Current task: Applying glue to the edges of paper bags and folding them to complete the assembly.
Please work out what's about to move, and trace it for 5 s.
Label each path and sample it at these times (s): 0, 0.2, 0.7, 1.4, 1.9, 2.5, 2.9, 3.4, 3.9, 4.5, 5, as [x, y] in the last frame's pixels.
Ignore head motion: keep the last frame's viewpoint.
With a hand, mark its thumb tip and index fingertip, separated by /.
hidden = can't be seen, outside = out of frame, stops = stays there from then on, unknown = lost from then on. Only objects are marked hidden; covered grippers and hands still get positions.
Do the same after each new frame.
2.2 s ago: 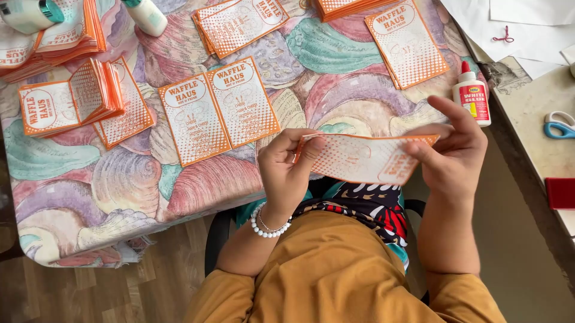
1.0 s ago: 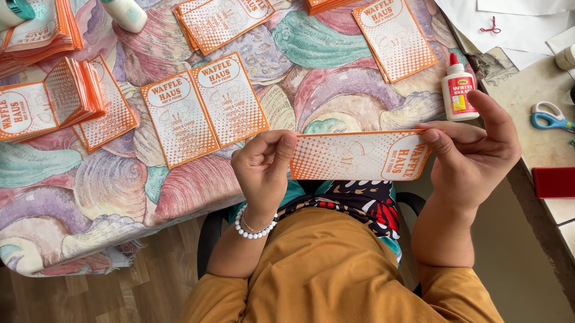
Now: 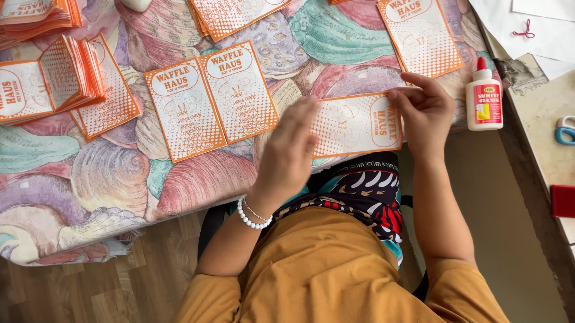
orange and white Waffle Haus paper bag: [352, 125] [350, 124] [348, 119] [348, 119] [351, 119] [355, 119] [350, 120] [361, 126] [429, 33] [437, 22] [437, 22]
orange and white Waffle Haus paper bag: [238, 92] [238, 92] [238, 92] [238, 92] [238, 92] [238, 92] [238, 92] [238, 92] [239, 90] [263, 96] [310, 101]
left hand: [319, 133]/[320, 103] [341, 152]/[331, 114] [345, 148]/[333, 113] [341, 144]/[332, 104] [340, 140]/[332, 103] [339, 141]/[331, 105] [337, 142]/[329, 105] [356, 163]/[334, 122] [272, 134]/[268, 113] [284, 121]/[290, 105] [320, 130]/[330, 111]
right hand: [390, 95]/[403, 74] [382, 94]/[386, 80] [367, 111]/[370, 88] [387, 112]/[381, 89] [390, 111]/[387, 87] [396, 99]/[387, 70] [390, 105]/[380, 84] [371, 158]/[421, 128] [468, 30]/outside [451, 40]/[454, 37] [461, 86]/[449, 73]

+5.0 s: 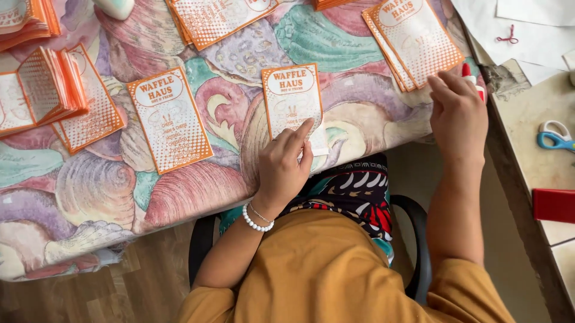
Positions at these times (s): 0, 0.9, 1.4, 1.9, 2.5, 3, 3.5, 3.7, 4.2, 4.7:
orange and white Waffle Haus paper bag: [417, 38] [416, 34] [415, 38] [414, 31] [413, 39] [413, 39] [418, 36] [423, 32] [395, 71] [382, 167]
orange and white Waffle Haus paper bag: [294, 109] [294, 111] [293, 111] [292, 115] [296, 112] [283, 117] [290, 127] stops
left hand: [303, 140]/[311, 121] [305, 144]/[313, 125] [305, 145]/[314, 126] [305, 145]/[314, 130] [294, 140]/[293, 115] [273, 157]/[281, 142] [316, 140]/[319, 114] [347, 136]/[352, 112] [403, 113]/[396, 73] [403, 151]/[396, 138]
right hand: [441, 93]/[429, 81] [417, 78]/[413, 78] [420, 83]/[412, 86] [431, 83]/[419, 76] [396, 113]/[398, 90] [323, 163]/[324, 145] [426, 83]/[428, 57] [425, 78]/[419, 73] [420, 95]/[418, 95] [411, 143]/[468, 86]

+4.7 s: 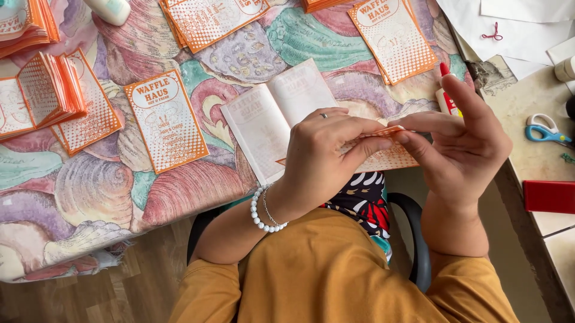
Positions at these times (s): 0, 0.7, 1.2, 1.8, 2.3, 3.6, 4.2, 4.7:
orange and white Waffle Haus paper bag: [368, 154] [361, 150] [362, 152] [433, 130] [403, 170] [403, 138] [399, 39] [386, 44]
left hand: [391, 141]/[384, 129] [381, 141]/[384, 135] [379, 142]/[380, 138] [359, 155]/[371, 143] [339, 151]/[348, 142] [335, 122]/[336, 125] [290, 134]/[288, 133] [305, 146]/[304, 122]
right hand: [400, 135]/[451, 78] [395, 144]/[449, 93] [391, 144]/[442, 102] [362, 188]/[451, 176] [385, 151]/[432, 115] [450, 156]/[511, 128] [420, 53]/[435, 10] [361, 90]/[366, 66]

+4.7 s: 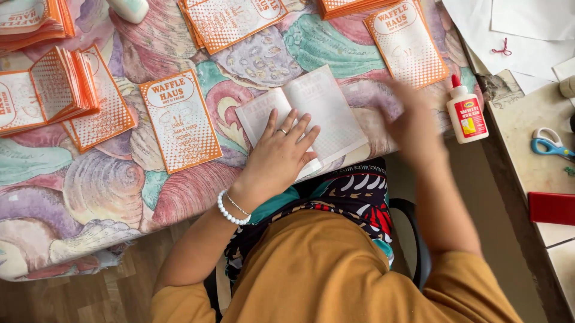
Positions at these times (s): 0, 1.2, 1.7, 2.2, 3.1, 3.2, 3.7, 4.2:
orange and white Waffle Haus paper bag: [302, 124] [313, 99] [316, 98] [312, 94] stops
white glue bottle with red tip: [466, 114] [495, 115] [419, 129] [329, 145] [315, 148] [324, 143] [331, 141] [337, 134]
left hand: [320, 153]/[318, 128] [306, 141]/[322, 120] [304, 142]/[317, 124] [302, 148]/[317, 115] stops
right hand: [376, 100]/[381, 76] [496, 128]/[507, 127] unknown

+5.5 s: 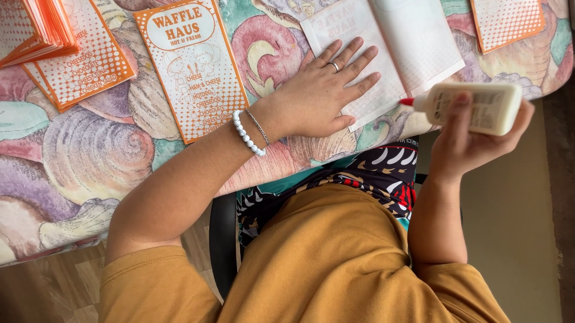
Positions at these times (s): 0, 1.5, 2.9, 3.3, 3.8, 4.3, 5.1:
orange and white Waffle Haus paper bag: [385, 48] [360, 54] [349, 53] stops
white glue bottle with red tip: [469, 108] [521, 127] [400, 148] [399, 149] [419, 140] [444, 127] [456, 119]
left hand: [351, 121]/[378, 76] [366, 105]/[389, 79] [344, 130]/[372, 87] stops
right hand: [467, 92]/[492, 103] [517, 120]/[529, 120] [379, 140]/[425, 133] [383, 139]/[436, 133] [404, 131]/[463, 135] [426, 121]/[485, 130] [443, 109]/[501, 117]

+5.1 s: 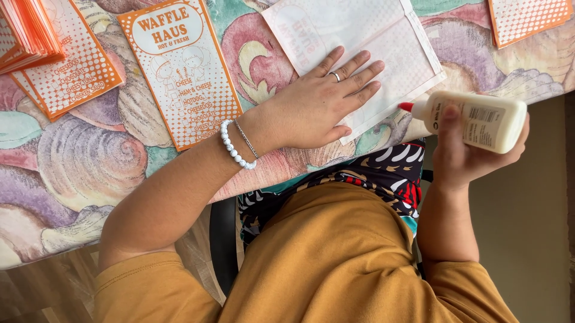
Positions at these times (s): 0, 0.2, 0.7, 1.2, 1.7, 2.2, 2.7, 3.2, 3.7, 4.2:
orange and white Waffle Haus paper bag: [353, 48] [354, 48] [353, 47] [353, 49] [370, 52] [350, 51] [355, 54] [436, 119] [421, 116] [468, 169]
white glue bottle with red tip: [471, 119] [510, 96] [516, 97] [524, 96] outside outside stops
left hand: [347, 130]/[379, 85] [347, 131]/[378, 85] [346, 131]/[378, 85] [346, 134]/[378, 88] [347, 116]/[391, 83] [313, 50]/outside [301, 35]/outside [389, 140]/[431, 125] [398, 109]/[394, 58] [469, 185]/[458, 152]
right hand: [457, 107]/[523, 119] [491, 86]/[560, 102] [500, 87]/[567, 96] [511, 87]/outside outside outside [510, 141]/[533, 140] [447, 152]/[467, 142] [414, 166]/[412, 167] [513, 178]/outside

